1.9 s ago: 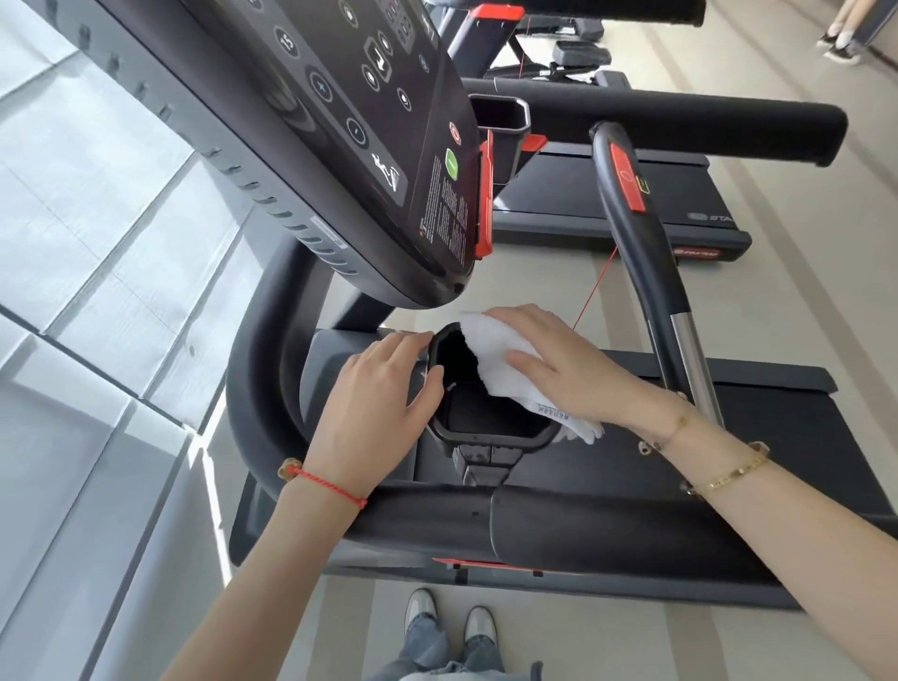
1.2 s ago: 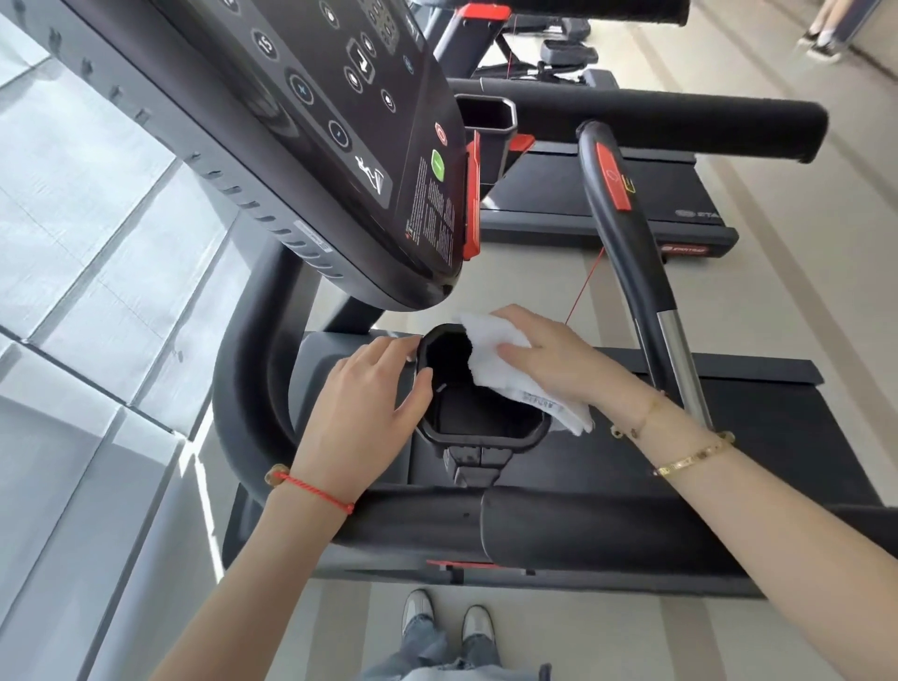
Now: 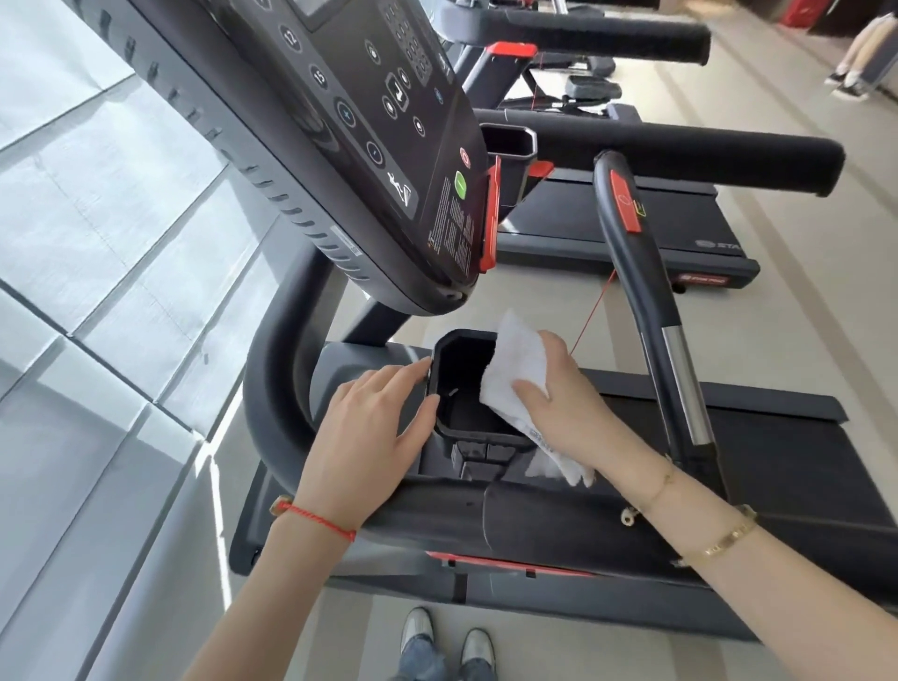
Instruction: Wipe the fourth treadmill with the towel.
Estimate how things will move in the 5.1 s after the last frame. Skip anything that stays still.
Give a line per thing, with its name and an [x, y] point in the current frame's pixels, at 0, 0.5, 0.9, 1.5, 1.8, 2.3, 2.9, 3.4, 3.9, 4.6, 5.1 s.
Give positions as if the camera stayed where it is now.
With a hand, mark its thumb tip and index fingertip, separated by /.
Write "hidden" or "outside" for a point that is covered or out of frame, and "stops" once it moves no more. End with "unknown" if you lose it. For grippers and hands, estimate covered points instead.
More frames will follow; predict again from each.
white towel: [522, 388] [524, 395] [510, 422] [499, 422] [539, 407] [513, 368] [517, 372] [523, 393] [523, 395] [464, 356] [522, 394]
left hand: [432, 396]/[430, 360] [432, 398]/[432, 360] [425, 397]/[428, 366] [417, 394]/[425, 369] [426, 391]/[429, 364] [438, 387]/[427, 355] [440, 388]/[431, 355] [440, 388]/[429, 355] [439, 389]/[430, 356] [430, 399]/[424, 375] [438, 385]/[434, 342]
right hand: [517, 377]/[529, 331] [529, 389]/[536, 351] [479, 447]/[472, 435] [451, 441]/[483, 444] [545, 417]/[508, 395] [510, 354]/[489, 320] [509, 352]/[493, 321] [514, 390]/[533, 333] [521, 395]/[535, 338] [469, 346]/[440, 325] [517, 383]/[535, 349]

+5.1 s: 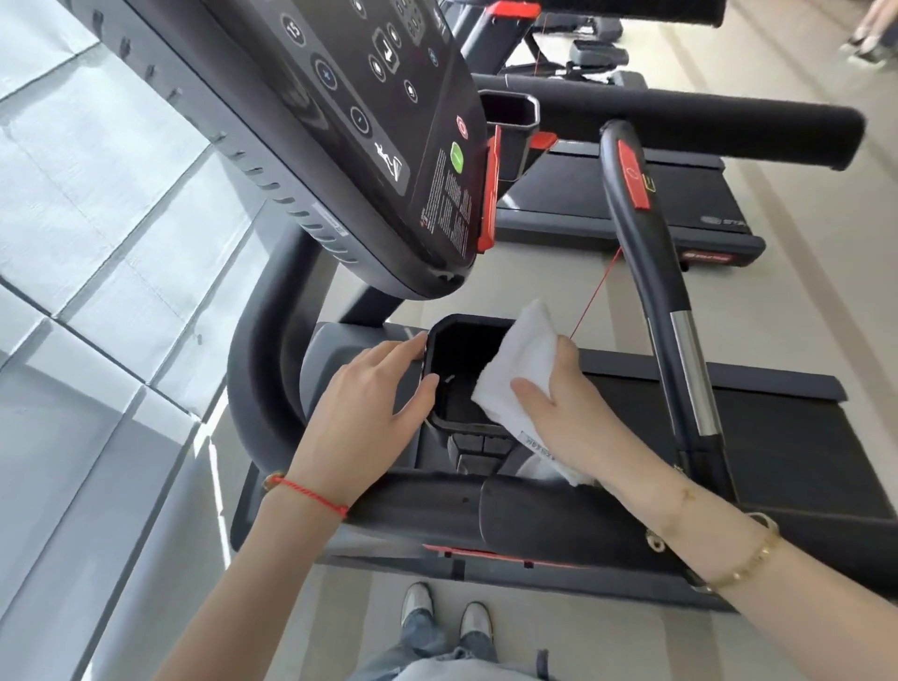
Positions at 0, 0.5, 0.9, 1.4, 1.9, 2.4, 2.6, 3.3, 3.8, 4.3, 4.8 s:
white towel: [522, 382] [552, 405] [493, 420] [492, 424] [444, 408] [518, 377] [476, 323] [458, 336] [463, 336] [504, 348] [531, 358]
left hand: [433, 374]/[429, 327] [426, 375]/[428, 331] [407, 396]/[417, 361] [387, 399]/[396, 365] [381, 398]/[392, 364] [413, 378]/[415, 346] [427, 369]/[420, 337] [435, 374]/[430, 345] [434, 373]/[425, 336] stops
right hand: [517, 371]/[536, 334] [563, 401]/[561, 354] [444, 431]/[470, 437] [433, 416]/[456, 420] [412, 384]/[445, 385] [517, 368]/[502, 333] [473, 323]/[457, 277] [472, 332]/[451, 306] [452, 329]/[461, 312] [481, 320]/[485, 313] [508, 321]/[503, 309]

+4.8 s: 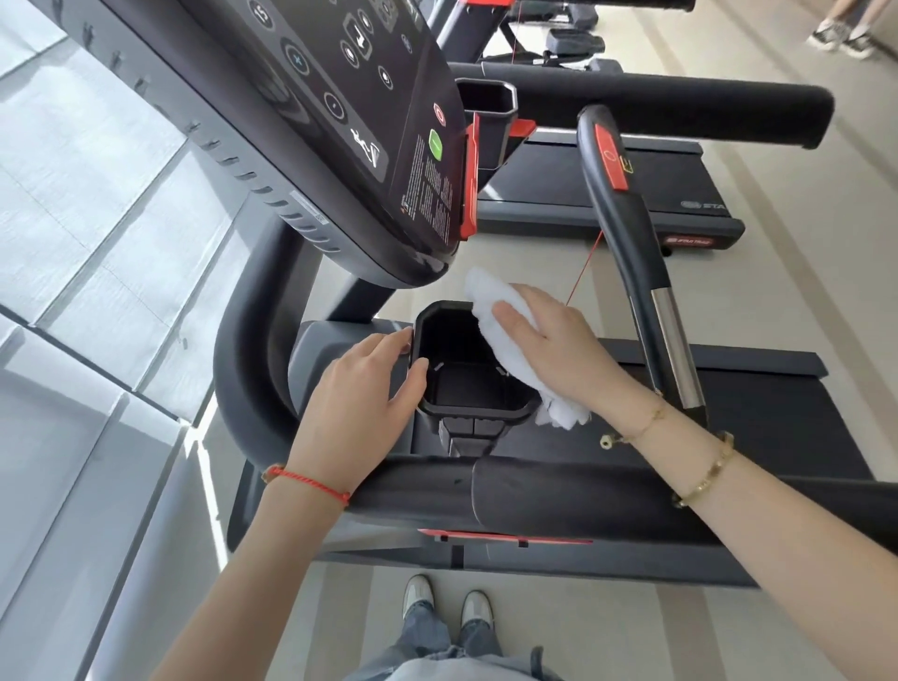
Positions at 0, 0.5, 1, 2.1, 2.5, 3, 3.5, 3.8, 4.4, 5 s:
white towel: [516, 340] [480, 334] [487, 342] [557, 383] [517, 406] [509, 414] [484, 472] [557, 493] [613, 501] [585, 509]
left hand: [422, 359]/[411, 324] [424, 357]/[413, 324] [424, 358]/[413, 324] [417, 356]/[414, 331] [408, 351]/[417, 330] [409, 354]/[412, 329] [369, 417]/[384, 390] [374, 425]/[392, 411] [382, 428]/[401, 414] [412, 454]/[431, 440]
right hand: [492, 303]/[487, 293] [456, 315]/[450, 296] [466, 323]/[454, 291] [549, 360]/[524, 319] [487, 423]/[484, 407] [474, 403]/[474, 406] [418, 515]/[419, 455] [503, 473]/[509, 449] [552, 474]/[559, 449] [519, 500]/[530, 454]

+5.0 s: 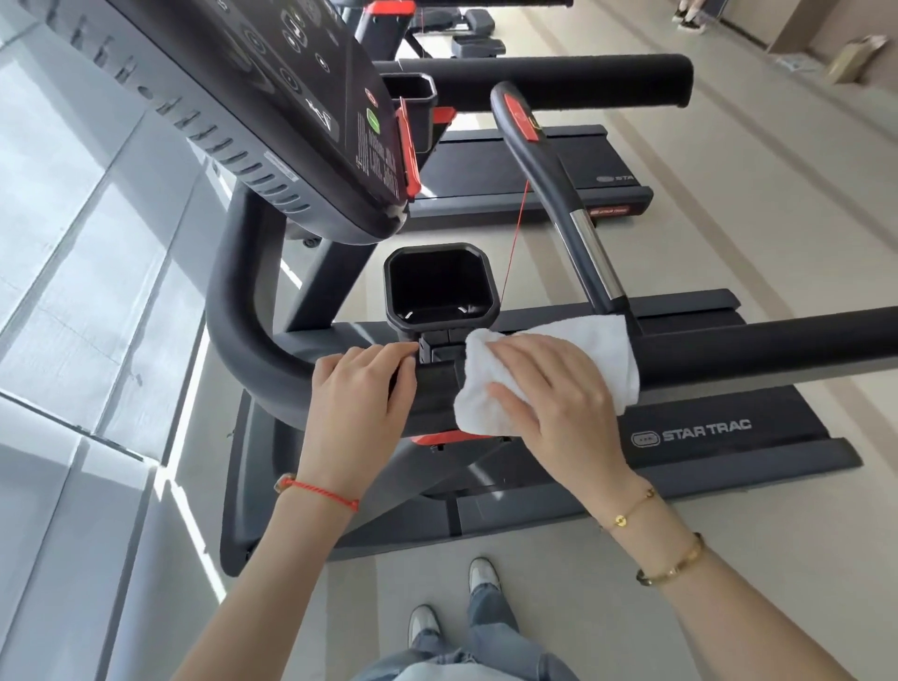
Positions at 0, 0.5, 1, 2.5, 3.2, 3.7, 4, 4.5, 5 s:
white towel: [547, 372] [579, 370] [720, 352] [782, 341] outside outside outside outside outside
left hand: [404, 360]/[417, 350] [493, 363]/[498, 352] [612, 344]/[607, 340] [664, 332]/[657, 345] [839, 317]/[816, 327] [897, 313]/[875, 318] outside/[876, 317] outside/[871, 318] [838, 319]/[821, 321]
right hand: [496, 376]/[498, 345] [533, 360]/[539, 340] [685, 338]/[681, 327] [749, 325]/[739, 327] outside outside outside outside outside/[884, 302]

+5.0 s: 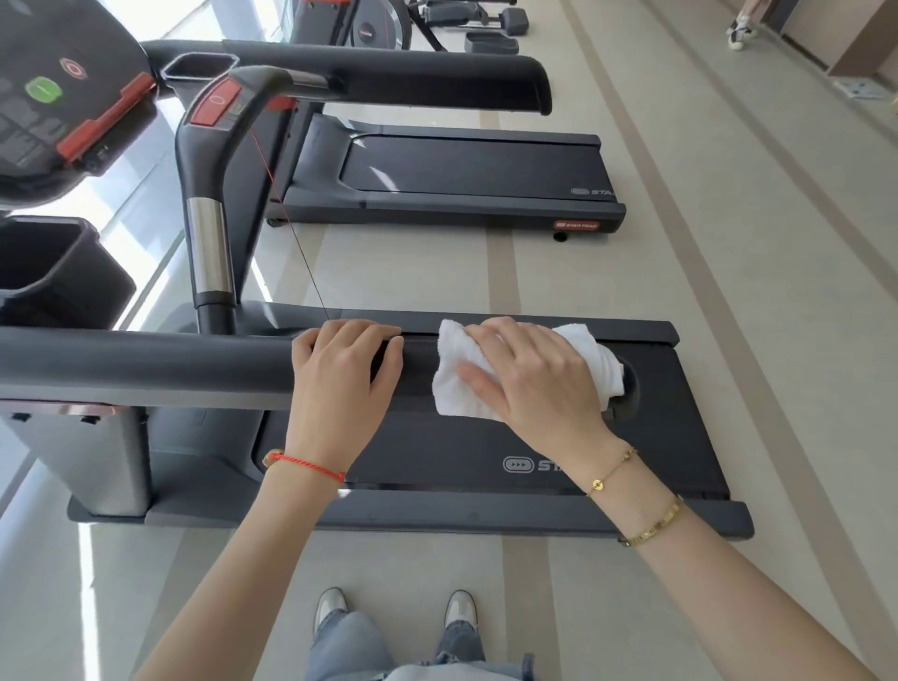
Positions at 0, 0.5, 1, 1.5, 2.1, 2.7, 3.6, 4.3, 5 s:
white towel: [516, 369] [369, 360] [193, 349] [104, 349] [44, 331] [88, 234] [79, 247] [74, 264] outside
left hand: [388, 340]/[394, 341] [231, 323]/[238, 338] [47, 316]/[68, 327] outside/[1, 319] outside outside outside outside outside
right hand: [466, 353]/[481, 332] [311, 339]/[335, 324] [128, 328]/[170, 317] [53, 356]/[79, 314] [10, 317]/[32, 290] [48, 218]/[57, 204] [57, 223]/[71, 200] [52, 235]/[82, 214] outside

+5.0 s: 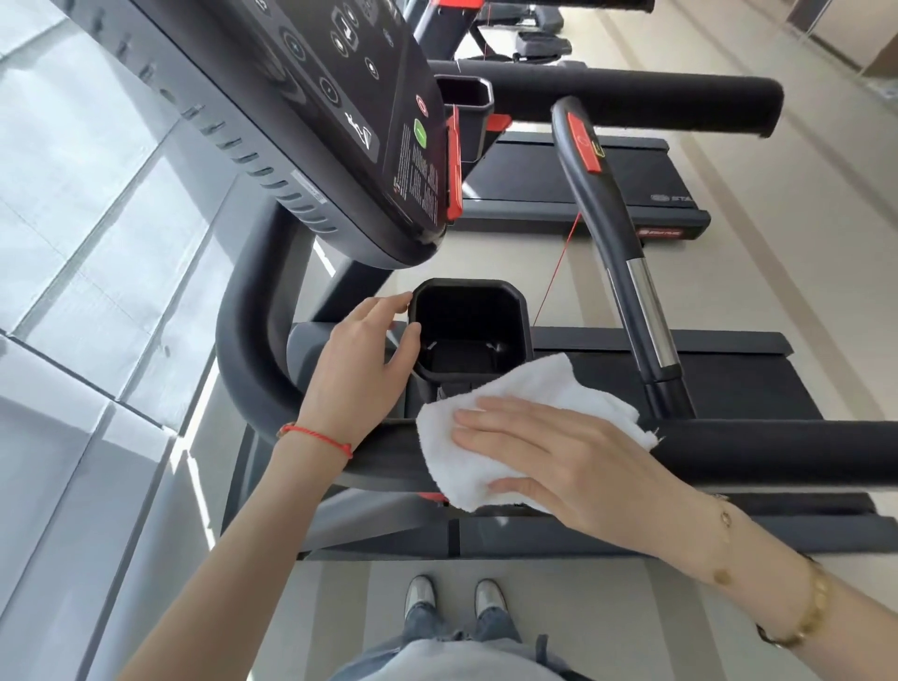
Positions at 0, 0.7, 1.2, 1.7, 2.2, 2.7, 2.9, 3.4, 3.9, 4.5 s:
white towel: [519, 424] [495, 355] [486, 360] [508, 275] [485, 316] [504, 344] [501, 330] [472, 314] [486, 317] [503, 326]
right hand: [498, 466]/[463, 427] [438, 378]/[447, 374] [441, 379]/[469, 382] [508, 251]/[504, 246] [466, 289]/[452, 269] [490, 323]/[509, 276] [487, 307]/[494, 270] [448, 291]/[423, 268] [467, 300]/[440, 268] [485, 302]/[485, 264]

